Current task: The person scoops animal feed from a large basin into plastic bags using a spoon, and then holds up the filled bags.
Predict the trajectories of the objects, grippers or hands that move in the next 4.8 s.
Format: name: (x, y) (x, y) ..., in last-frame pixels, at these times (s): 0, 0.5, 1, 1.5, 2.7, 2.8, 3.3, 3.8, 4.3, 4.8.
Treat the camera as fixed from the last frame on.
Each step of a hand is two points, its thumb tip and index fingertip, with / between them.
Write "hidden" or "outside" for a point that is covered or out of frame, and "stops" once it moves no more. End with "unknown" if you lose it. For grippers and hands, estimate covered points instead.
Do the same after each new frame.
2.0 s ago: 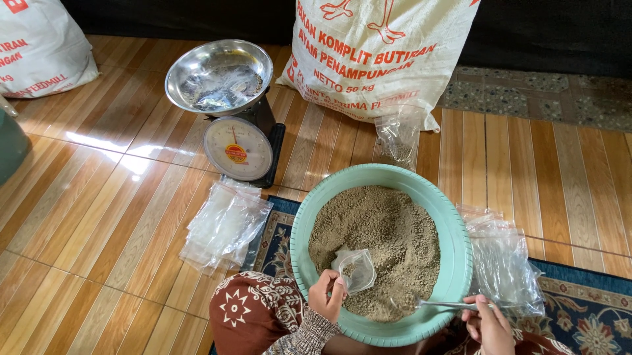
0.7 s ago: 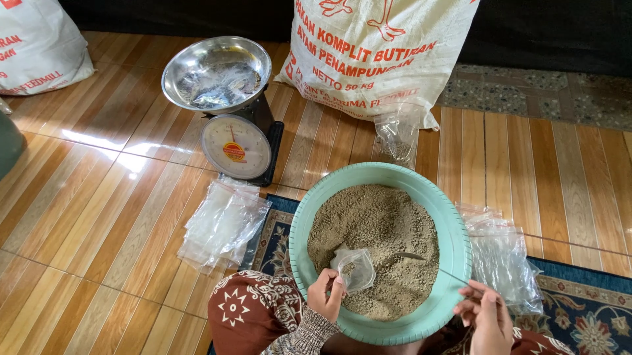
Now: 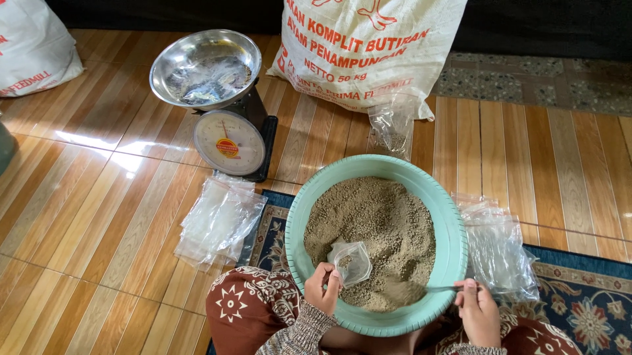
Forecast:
metal spoon: (434, 289) (432, 291) (445, 282) (443, 284) (423, 281) (400, 274) (390, 272) (440, 278) (429, 300) (437, 287)
right hand: (466, 283)/(452, 285) (473, 283)/(455, 289) (491, 284)/(474, 286) (491, 285)/(475, 288) (471, 284)/(452, 288) (442, 283)/(425, 284) (449, 292)/(428, 290) (466, 282)/(450, 281) (466, 281)/(448, 291) (484, 283)/(464, 288)

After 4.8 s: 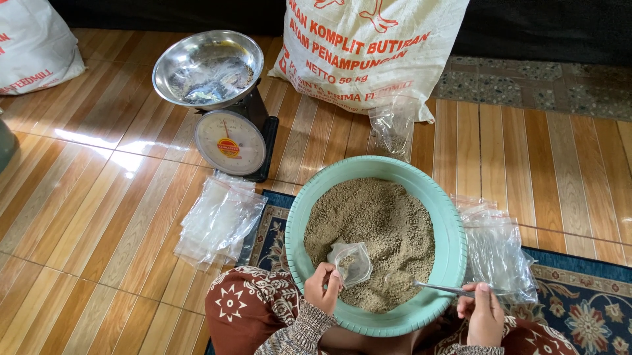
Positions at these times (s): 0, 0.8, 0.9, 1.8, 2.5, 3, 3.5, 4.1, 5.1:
metal spoon: (436, 288) (414, 271) (402, 273) (429, 280) (415, 293) (416, 292) (417, 295) (425, 283) (452, 270)
right hand: (484, 284)/(463, 289) (457, 282)/(438, 284) (445, 284)/(426, 284) (450, 284)/(436, 280) (452, 286)/(432, 288) (458, 285)/(438, 292) (458, 287)/(439, 292) (468, 287)/(450, 287) (469, 282)/(458, 276)

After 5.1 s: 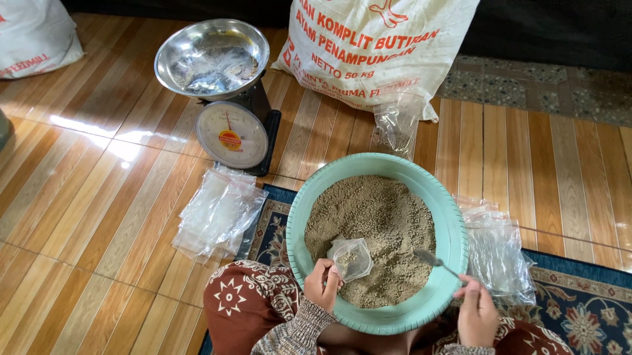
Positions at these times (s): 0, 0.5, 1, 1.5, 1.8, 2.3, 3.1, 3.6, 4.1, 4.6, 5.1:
metal spoon: (451, 271) (422, 295) (433, 288) (436, 288) (418, 275) (399, 262) (424, 293) (431, 284) (436, 286) (426, 277) (388, 272)
right hand: (468, 284)/(457, 277) (451, 286)/(433, 291) (479, 284)/(456, 287) (484, 287)/(462, 288) (467, 284)/(444, 283) (448, 292)/(430, 279) (459, 282)/(440, 290) (476, 284)/(458, 289) (482, 283)/(464, 288) (479, 285)/(460, 287) (427, 289)/(406, 281)

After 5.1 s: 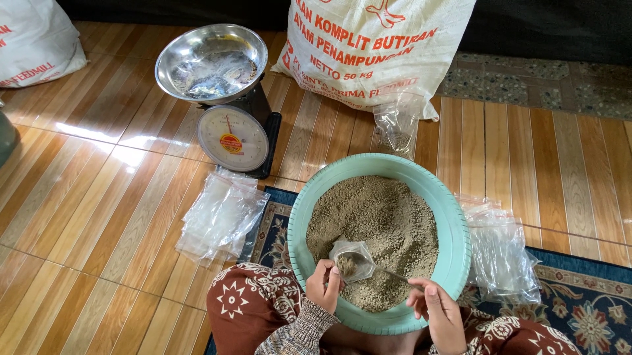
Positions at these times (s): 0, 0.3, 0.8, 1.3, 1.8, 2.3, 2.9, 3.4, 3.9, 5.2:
metal spoon: (389, 272) (420, 257) (420, 279) (418, 300) (426, 295) (433, 288) (389, 270) (432, 255) (410, 281) (429, 286)
right hand: (428, 289)/(408, 281) (461, 286)/(440, 274) (442, 286)/(431, 278) (456, 288)/(434, 293) (468, 285)/(446, 291) (478, 283)/(458, 287) (421, 288)/(409, 276) (465, 286)/(451, 273) (426, 279)/(413, 279) (473, 279)/(453, 284)

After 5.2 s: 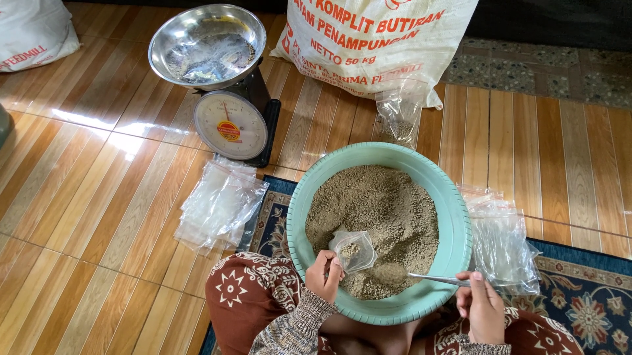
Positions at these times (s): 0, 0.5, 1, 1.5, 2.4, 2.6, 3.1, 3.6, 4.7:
metal spoon: (431, 278) (436, 272) (436, 272) (438, 275) (392, 265) (391, 264) (435, 272) (411, 288) (426, 279)
right hand: (476, 272)/(455, 276) (490, 274)/(469, 276) (490, 273)/(467, 277) (494, 276)/(473, 279) (428, 279)/(408, 270) (430, 284)/(411, 273) (463, 274)/(449, 271) (445, 278)/(427, 281) (472, 274)/(452, 278)

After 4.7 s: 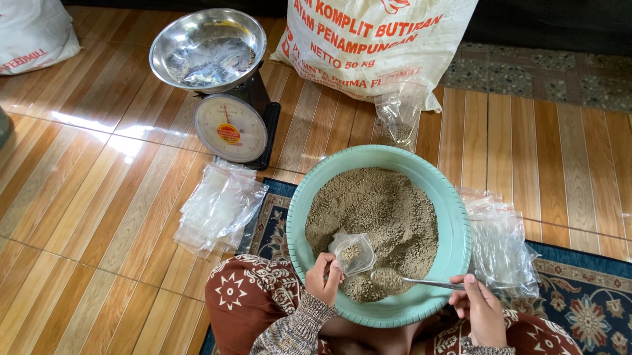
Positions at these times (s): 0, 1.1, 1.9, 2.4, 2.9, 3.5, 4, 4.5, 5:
metal spoon: (425, 282) (395, 263) (407, 281) (393, 288) (415, 287) (426, 284) (434, 274) (406, 267) (384, 279)
right hand: (471, 277)/(451, 281) (437, 285)/(419, 278) (417, 281)/(408, 276) (429, 280)/(413, 283) (460, 279)/(442, 283) (473, 280)/(456, 282) (480, 283)/(461, 281) (444, 288)/(426, 280) (407, 306)/(394, 295)

